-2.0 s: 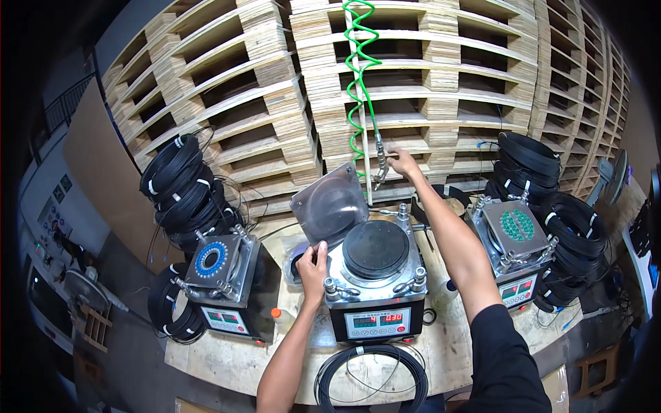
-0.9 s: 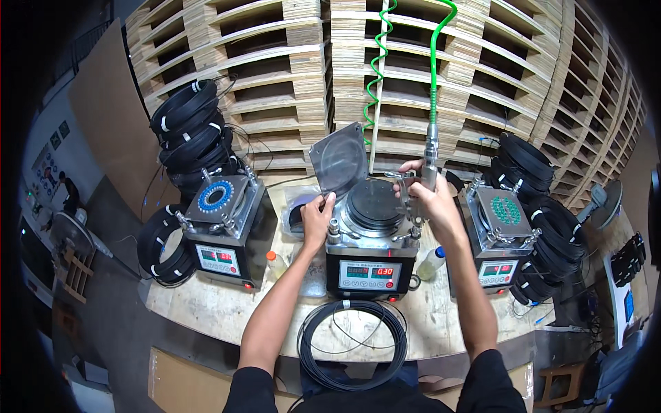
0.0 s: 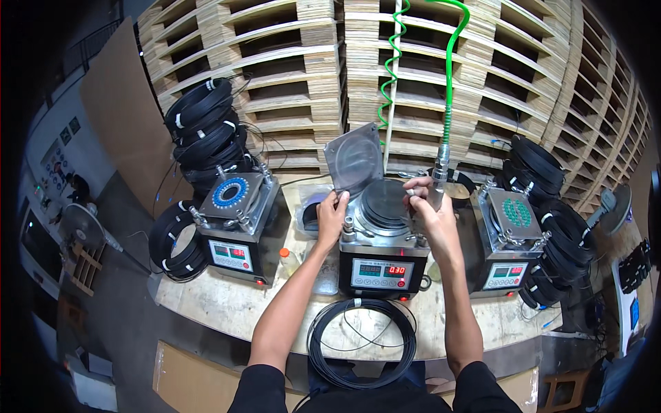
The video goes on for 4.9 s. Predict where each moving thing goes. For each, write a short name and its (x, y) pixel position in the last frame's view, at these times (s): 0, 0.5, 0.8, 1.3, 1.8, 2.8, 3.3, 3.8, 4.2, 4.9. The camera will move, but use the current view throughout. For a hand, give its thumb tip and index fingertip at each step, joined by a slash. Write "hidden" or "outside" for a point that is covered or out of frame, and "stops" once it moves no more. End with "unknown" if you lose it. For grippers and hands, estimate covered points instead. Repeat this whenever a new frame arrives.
metal air gun with green hose: (437, 189) (411, 163) (437, 151) (494, 189) (478, 210) (448, 187) (444, 183) (458, 171) (477, 177) (467, 171)
round black polishing pad: (387, 201) (387, 201) (387, 201) (387, 201) (391, 203) (365, 172) (369, 173) (373, 174) (385, 199) (391, 201)
left hand: (348, 192)/(345, 199) (346, 193)/(344, 199) (349, 191)/(343, 204) (342, 183)/(331, 179) (410, 215)/(415, 196) (363, 179)/(360, 157) (362, 177)/(362, 156) (367, 181)/(371, 158) (379, 218)/(395, 203) (389, 220)/(394, 212)
right hand: (415, 197)/(409, 186) (392, 166)/(387, 160) (419, 153)/(414, 147) (474, 187)/(470, 179) (457, 213)/(452, 207) (425, 190)/(419, 180) (429, 193)/(422, 184) (434, 174)/(429, 162) (461, 170)/(456, 162) (450, 167)/(446, 162)

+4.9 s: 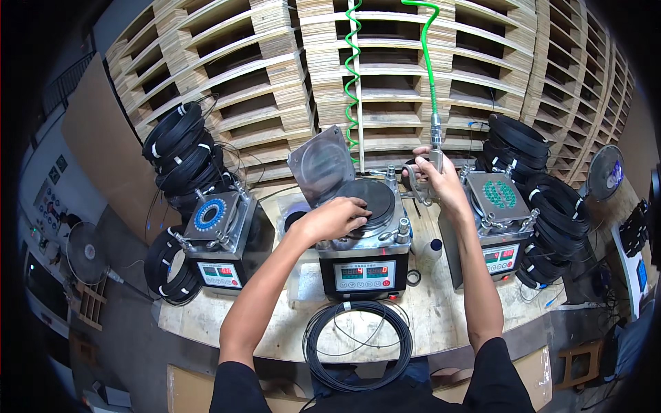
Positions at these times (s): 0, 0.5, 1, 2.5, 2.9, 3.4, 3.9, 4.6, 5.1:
metal air gun with green hose: (436, 160) (397, 168) (432, 132) (372, 135) stops
small plastic bottle with blue cap: (432, 257) (432, 257) (432, 257) (435, 250) (395, 194) (353, 205) (375, 179) (354, 203) (351, 173)
left hand: (364, 221)/(369, 213) (318, 199)/(315, 192) (322, 198)/(317, 210) (316, 197)/(314, 208) (320, 196)/(318, 204) (322, 197)/(319, 208) (322, 197)/(320, 206) (321, 197)/(317, 209) (324, 197)/(318, 212)
right hand: (418, 159)/(415, 154) (375, 171)/(375, 164) (415, 130)/(415, 131) (422, 255)/(438, 241) (425, 203)/(411, 173) (397, 196)/(388, 185) (411, 168)/(403, 163) (384, 181)/(380, 179) (381, 167)/(368, 158)

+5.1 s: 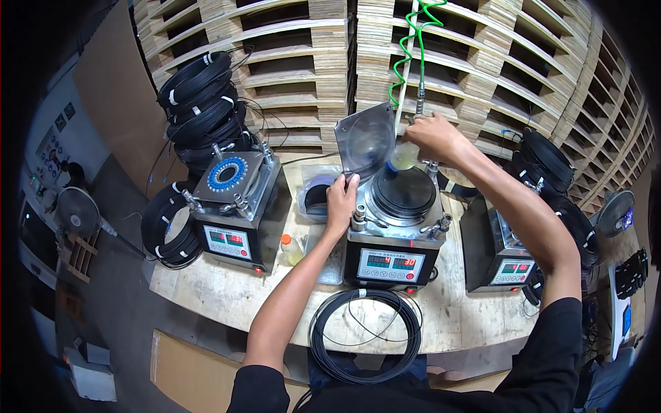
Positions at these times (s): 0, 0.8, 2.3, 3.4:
square metal polishing plate with green connectors: (366, 140) (361, 137) (400, 160) (395, 183)
small plastic bottle with blue cap: (405, 156) (456, 259) stops
left hand: (359, 175)/(348, 189) (351, 173)/(347, 183) (365, 173)/(356, 152) (366, 183)/(359, 166)
right hand: (424, 155)/(412, 143) (442, 262)/(458, 244) (435, 158)/(438, 134) (430, 193)/(431, 174)

